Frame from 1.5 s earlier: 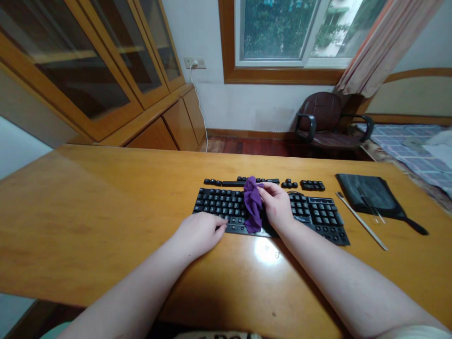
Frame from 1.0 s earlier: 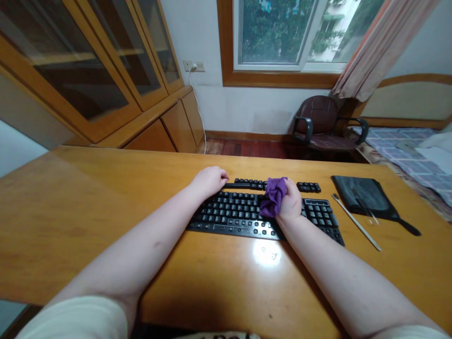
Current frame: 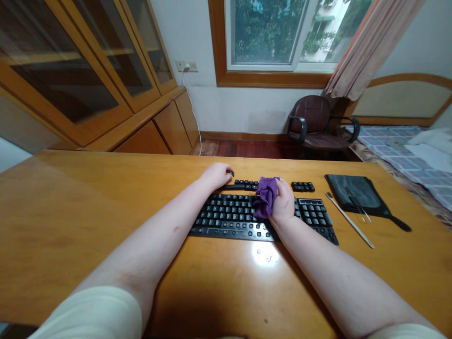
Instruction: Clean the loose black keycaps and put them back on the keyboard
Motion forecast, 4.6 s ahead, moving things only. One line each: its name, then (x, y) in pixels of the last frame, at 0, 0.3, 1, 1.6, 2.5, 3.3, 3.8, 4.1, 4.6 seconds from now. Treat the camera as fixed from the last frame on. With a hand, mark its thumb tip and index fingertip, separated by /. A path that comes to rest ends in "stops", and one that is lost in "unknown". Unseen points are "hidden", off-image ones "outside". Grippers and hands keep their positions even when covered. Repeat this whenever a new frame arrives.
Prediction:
purple cleaning cloth: (266, 197) (255, 193) (250, 204) (251, 203) (248, 205) (246, 207) stops
black keycap: (232, 173) (240, 176) (249, 192) (248, 191) (246, 189) (246, 189) (245, 186) (244, 186) (247, 188)
left hand: (232, 177)/(233, 174) (238, 180)/(242, 171) (245, 194)/(250, 189) (250, 198)/(254, 191) (246, 191)/(244, 187) (248, 193)/(244, 185) (244, 189)/(246, 184) (245, 189)/(245, 179) (245, 192)/(245, 188)
right hand: (275, 181)/(267, 183) (263, 181)/(259, 178) (253, 188)/(249, 185) (253, 186)/(250, 184) (249, 191)/(247, 188) (250, 190)/(247, 187) (250, 191)/(250, 187) (251, 189)/(250, 185) (247, 194)/(247, 193)

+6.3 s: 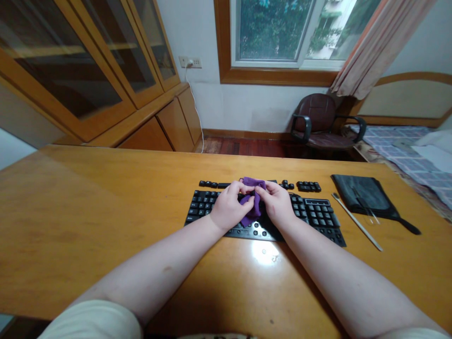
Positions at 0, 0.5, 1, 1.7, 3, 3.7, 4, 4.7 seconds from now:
purple cleaning cloth: (253, 201) (253, 203) (254, 203) (255, 201) (254, 201) (254, 202) (254, 201) (282, 186)
black keycap: (250, 186) (251, 187) (249, 187) (231, 221) stops
left hand: (252, 197)/(246, 194) (248, 191)/(250, 185) (248, 190)/(248, 182) (226, 223)/(232, 222) (227, 224)/(232, 223) (228, 225)/(232, 224) (230, 232)/(231, 226) (230, 201)/(230, 200)
right hand: (254, 189)/(251, 183) (260, 186)/(256, 188) (261, 186)/(257, 189) (262, 184)/(260, 189) (261, 185)/(258, 189) (261, 185)/(259, 190) (261, 185)/(259, 191) (291, 170)/(283, 171)

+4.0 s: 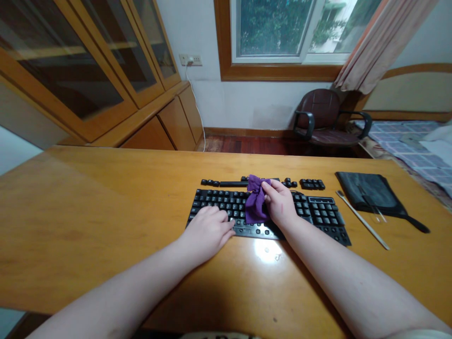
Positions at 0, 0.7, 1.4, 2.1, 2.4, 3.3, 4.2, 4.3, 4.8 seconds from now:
purple cleaning cloth: (256, 200) (285, 184) (278, 199) (263, 210) (264, 211) (269, 208) (263, 213) (265, 214) (267, 212)
black keycap: (244, 178) (244, 178) (243, 175) (262, 197) (264, 201) stops
left hand: (232, 231)/(233, 224) (232, 199)/(232, 199) (243, 175)/(243, 175) (257, 199)/(259, 195) (259, 203)/(263, 200) (259, 202)/(258, 193) (259, 203)/(260, 190) (260, 204)/(260, 191) (261, 205)/(259, 193)
right hand: (263, 183)/(261, 189) (294, 168)/(286, 169) (286, 189)/(280, 183) (263, 204)/(258, 199) (264, 205)/(261, 201) (272, 198)/(268, 197) (262, 206)/(260, 202) (265, 204)/(265, 207) (269, 199)/(265, 198)

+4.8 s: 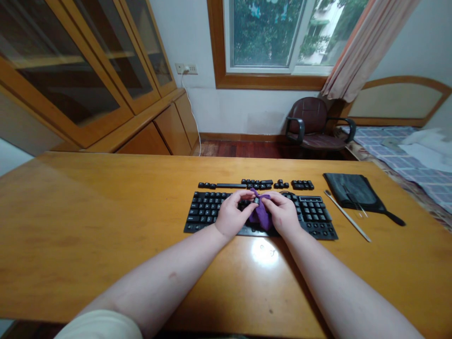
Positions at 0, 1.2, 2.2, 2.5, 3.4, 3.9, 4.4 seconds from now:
black keycap: (256, 201) (257, 199) (252, 200) (241, 208) (237, 222) stops
left hand: (255, 204)/(253, 194) (255, 202)/(258, 196) (249, 199)/(253, 197) (241, 210)/(244, 207) (238, 225)/(238, 223) (237, 224)/(239, 222) (236, 235)/(236, 222)
right hand: (263, 199)/(259, 199) (260, 200)/(261, 196) (264, 198)/(264, 195) (274, 195)/(274, 193) (271, 195)/(271, 193) stops

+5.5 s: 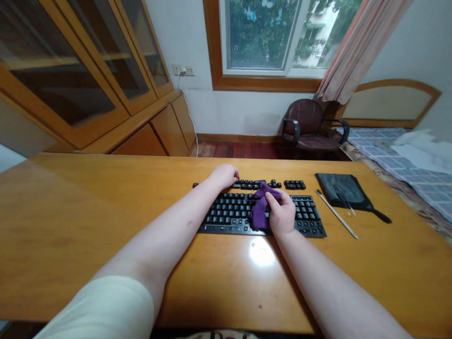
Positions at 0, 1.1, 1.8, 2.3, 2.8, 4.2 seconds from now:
purple cleaning cloth: (261, 205) hidden (248, 208) (249, 213) stops
black keycap: (238, 179) (238, 172) (248, 196) stops
left hand: (236, 180)/(238, 180) (237, 174)/(237, 172) (246, 201)/(246, 192) stops

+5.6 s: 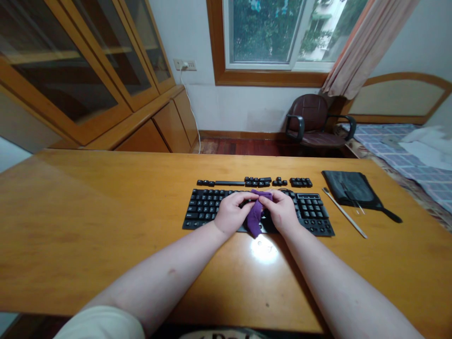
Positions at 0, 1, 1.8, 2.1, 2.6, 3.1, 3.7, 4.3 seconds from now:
purple cleaning cloth: (255, 213) (255, 212) (262, 204) stops
left hand: (252, 203)/(258, 198) (255, 200)/(256, 192) (239, 222)/(243, 218) (237, 221)/(242, 218) (238, 220)/(243, 220) (238, 221)/(241, 220) (239, 221)/(244, 221) (239, 188)/(239, 189)
right hand: (259, 198)/(261, 201) (260, 199)/(259, 199) (275, 190)/(272, 191) stops

